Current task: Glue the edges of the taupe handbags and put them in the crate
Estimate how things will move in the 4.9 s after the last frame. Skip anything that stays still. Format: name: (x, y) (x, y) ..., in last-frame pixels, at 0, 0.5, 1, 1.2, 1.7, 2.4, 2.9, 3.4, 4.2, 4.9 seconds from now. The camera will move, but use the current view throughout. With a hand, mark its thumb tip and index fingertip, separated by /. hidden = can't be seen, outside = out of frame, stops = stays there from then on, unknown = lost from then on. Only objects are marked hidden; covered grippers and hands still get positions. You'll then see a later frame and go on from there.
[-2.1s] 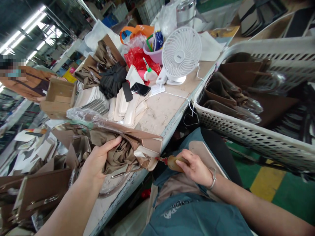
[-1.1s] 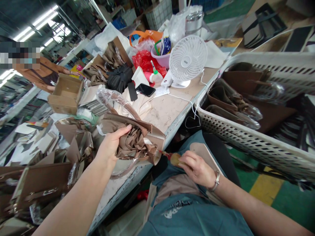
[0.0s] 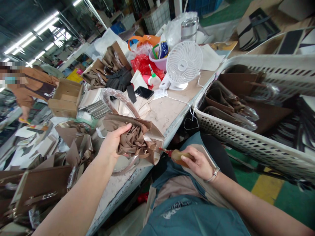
taupe handbag: (135, 138) (135, 137) (130, 143) (120, 152) (103, 173) (106, 165) (110, 159) (99, 162) (113, 163) (124, 154)
amber glue bottle with red nozzle: (179, 157) (179, 152) (186, 168) (145, 196) (133, 173) (130, 169) (122, 183) (167, 166) (131, 144) (143, 129)
left hand: (133, 127)/(131, 123) (131, 128)/(132, 126) (124, 126)/(125, 127) (114, 134)/(115, 136) (92, 164)/(121, 173) (122, 168)/(93, 157) (114, 155)/(114, 147) (72, 164)/(75, 151) (75, 149)/(85, 136) (100, 133)/(106, 124)
right hand: (183, 157)/(181, 157) (184, 156)/(181, 154) (190, 153)/(176, 139) (148, 174)/(139, 152) (127, 162)/(127, 146) (124, 163)/(122, 160) (113, 170)/(114, 151) (172, 156)/(165, 144) (140, 149)/(137, 156) (150, 131)/(150, 137)

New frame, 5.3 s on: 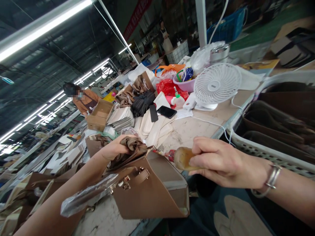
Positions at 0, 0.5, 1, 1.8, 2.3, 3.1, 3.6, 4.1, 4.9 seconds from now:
taupe handbag: (149, 186) (152, 184) (153, 183) (155, 183) (156, 183) (157, 184) (156, 183) (155, 183) (156, 181)
amber glue bottle with red nozzle: (186, 159) (191, 160) (196, 162) (203, 164) (199, 153) (209, 169) (208, 167) (213, 184) (210, 178)
left hand: (132, 151)/(139, 143) (138, 148)/(146, 139) (144, 148)/(150, 143) (150, 150)/(156, 144) (153, 150)/(158, 145) (155, 150)/(159, 145) (154, 148)/(157, 145) (155, 148)/(159, 144) (156, 149)/(161, 146)
right hand: (194, 168)/(196, 170) (199, 171)/(198, 170) (202, 170)/(203, 169) (210, 173)/(210, 171) (205, 156)/(208, 155) (215, 174)/(215, 173) (214, 173)/(216, 172) (218, 190)/(222, 190) (214, 184)/(217, 182)

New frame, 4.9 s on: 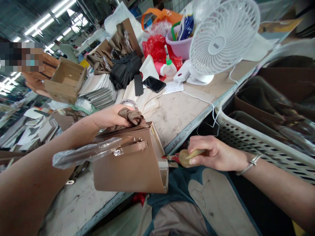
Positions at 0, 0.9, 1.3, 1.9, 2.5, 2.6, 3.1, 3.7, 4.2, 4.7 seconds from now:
taupe handbag: (129, 161) (128, 132) (130, 131) (134, 131) (133, 132) (134, 133) (132, 137) stops
amber glue bottle with red nozzle: (187, 157) (185, 146) (179, 137) (177, 132) (179, 132) (183, 133) (184, 133) (186, 133) (183, 133) (186, 135)
left hand: (131, 127)/(138, 123) (115, 109)/(121, 106) (119, 109)/(126, 105) (125, 109)/(130, 108) (122, 113)/(127, 112) (119, 117)/(127, 115) (115, 127)/(126, 123) stops
right hand: (190, 164)/(193, 161) (188, 146)/(190, 145) (181, 140)/(183, 140) (176, 132)/(178, 134) (177, 130)/(179, 131) (177, 129)/(180, 131) (177, 127)/(181, 128) (180, 128)/(183, 129) (177, 126)/(181, 127) (179, 129)/(182, 130)

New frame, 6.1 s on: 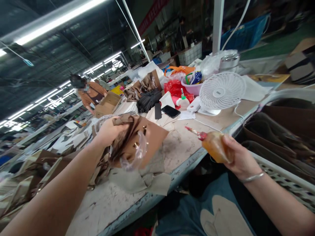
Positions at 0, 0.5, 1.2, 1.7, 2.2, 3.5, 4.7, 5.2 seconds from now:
taupe handbag: hidden (122, 163) (137, 177) (138, 175) (143, 169) (147, 172) stops
amber glue bottle with red nozzle: (216, 147) (218, 193) outside (165, 228) (171, 221) outside outside outside
right hand: (220, 136)/(218, 137) (226, 180)/(214, 176) (166, 218)/(158, 194) (172, 210)/(162, 191) (174, 196)/(162, 201) outside (207, 227)/outside (207, 232)/outside

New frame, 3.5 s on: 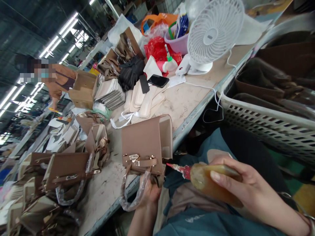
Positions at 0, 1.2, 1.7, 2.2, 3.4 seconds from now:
amber glue bottle with red nozzle: (213, 183) (210, 183) (209, 182) (213, 176) (209, 176)
right hand: (212, 176)/(210, 178) (204, 171)/(209, 181) (204, 174)/(207, 183) (211, 164)/(212, 170) (204, 166)/(208, 175)

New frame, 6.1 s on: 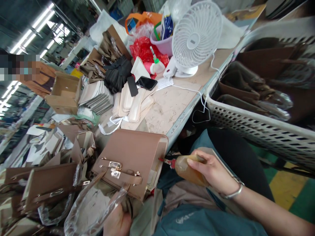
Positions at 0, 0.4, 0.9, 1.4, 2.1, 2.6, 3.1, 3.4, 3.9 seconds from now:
taupe handbag: (129, 161) (128, 160) (128, 160) (128, 159) (125, 158) (122, 158) (123, 157) (122, 156) (123, 154)
amber glue bottle with red nozzle: (190, 169) (191, 161) (194, 164) (194, 163) (188, 155) (190, 159) (191, 166) (193, 158) (191, 153)
left hand: (128, 188)/(125, 176) (126, 190)/(122, 178) (124, 188)/(121, 176) (123, 188)/(120, 178) (122, 189)/(120, 178) (118, 183)/(116, 173) (118, 181)/(115, 172) (118, 181)/(114, 171) (116, 177)/(113, 168)
right hand: (187, 157)/(193, 164) (189, 152)/(193, 157) (192, 152)/(196, 155) (191, 153)/(194, 154) (186, 148)/(189, 152) (186, 151)/(190, 155) (189, 155)/(195, 157) (190, 148)/(195, 149) (187, 145)/(191, 148)

